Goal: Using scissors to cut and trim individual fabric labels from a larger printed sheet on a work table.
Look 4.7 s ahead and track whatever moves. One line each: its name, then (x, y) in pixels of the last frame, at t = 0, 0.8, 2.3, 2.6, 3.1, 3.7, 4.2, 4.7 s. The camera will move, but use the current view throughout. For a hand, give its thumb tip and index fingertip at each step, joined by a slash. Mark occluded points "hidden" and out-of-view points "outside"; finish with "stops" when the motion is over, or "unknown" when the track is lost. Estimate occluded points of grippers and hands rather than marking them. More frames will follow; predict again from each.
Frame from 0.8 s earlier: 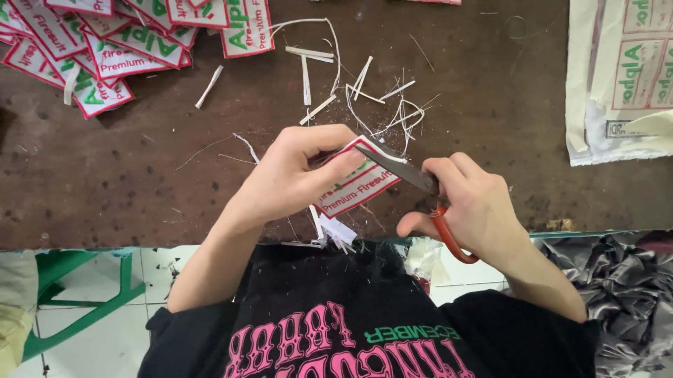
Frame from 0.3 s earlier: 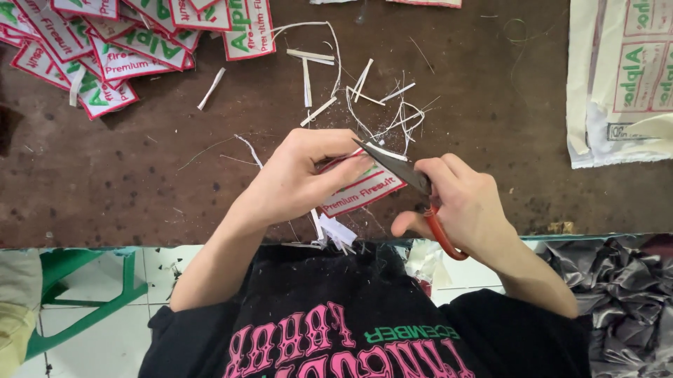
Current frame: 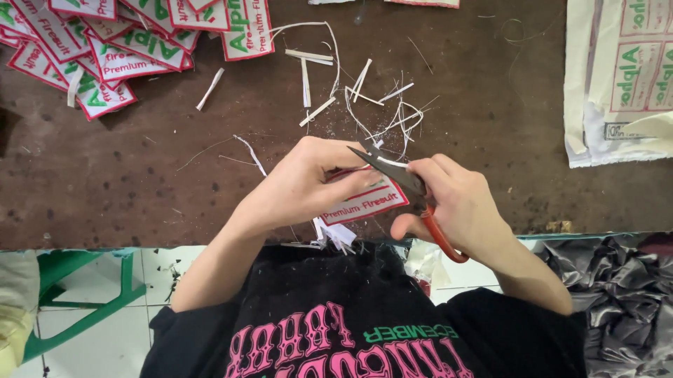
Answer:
red-handled scissors: (421, 192) (469, 141) (434, 172) (433, 172) (431, 173) stops
red-bordered Alpha fabric label: (360, 192) (390, 164) (330, 133) (328, 135) (325, 137) (327, 130) (336, 141) (345, 137)
left hand: (374, 173)/(376, 186) (338, 206)/(366, 119) (378, 146)/(373, 159) (376, 145)/(373, 158) (377, 149)/(377, 159) (365, 147)/(358, 139) (371, 147)/(369, 141) (358, 126)/(356, 131)
right hand: (391, 239)/(409, 176) (428, 160)/(421, 136) (396, 215)/(431, 152) (396, 218)/(433, 156) (393, 221)/(431, 160) (391, 215)/(428, 164) (389, 221)/(418, 157) (385, 212)/(423, 154)

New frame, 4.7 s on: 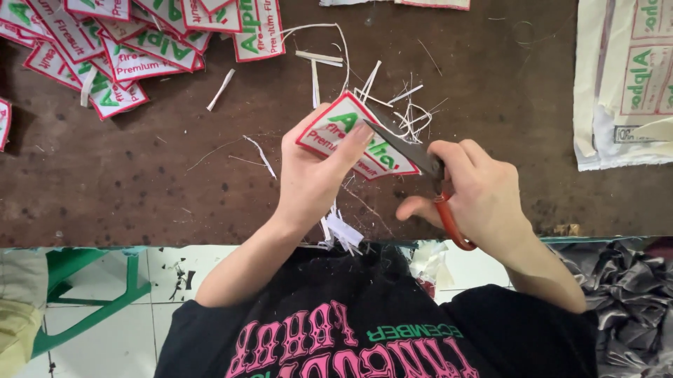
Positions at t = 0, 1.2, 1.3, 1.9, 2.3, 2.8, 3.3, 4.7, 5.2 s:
red-handled scissors: (436, 173) (427, 168) (425, 170) (421, 169) (421, 169) (417, 167) (413, 170) (457, 198) (464, 199)
red-bordered Alpha fabric label: (355, 140) (369, 155) (366, 153) (365, 156) (361, 155) (364, 158) (363, 165) hidden outside
left hand: (368, 129)/(367, 133) (372, 135)/(368, 136) (370, 130)/(366, 136) (362, 135)/(358, 139) (359, 133)/(356, 139) (361, 135)/(358, 140) (366, 143)/(362, 146) unknown
right hand: (393, 214)/(431, 157) (384, 211)/(421, 150) (381, 216)/(418, 145) (385, 216)/(413, 151) (386, 221)/(414, 150) (377, 220)/(408, 148) (379, 224)/(404, 151) (496, 202)/(414, 192) (484, 209)/(418, 197)

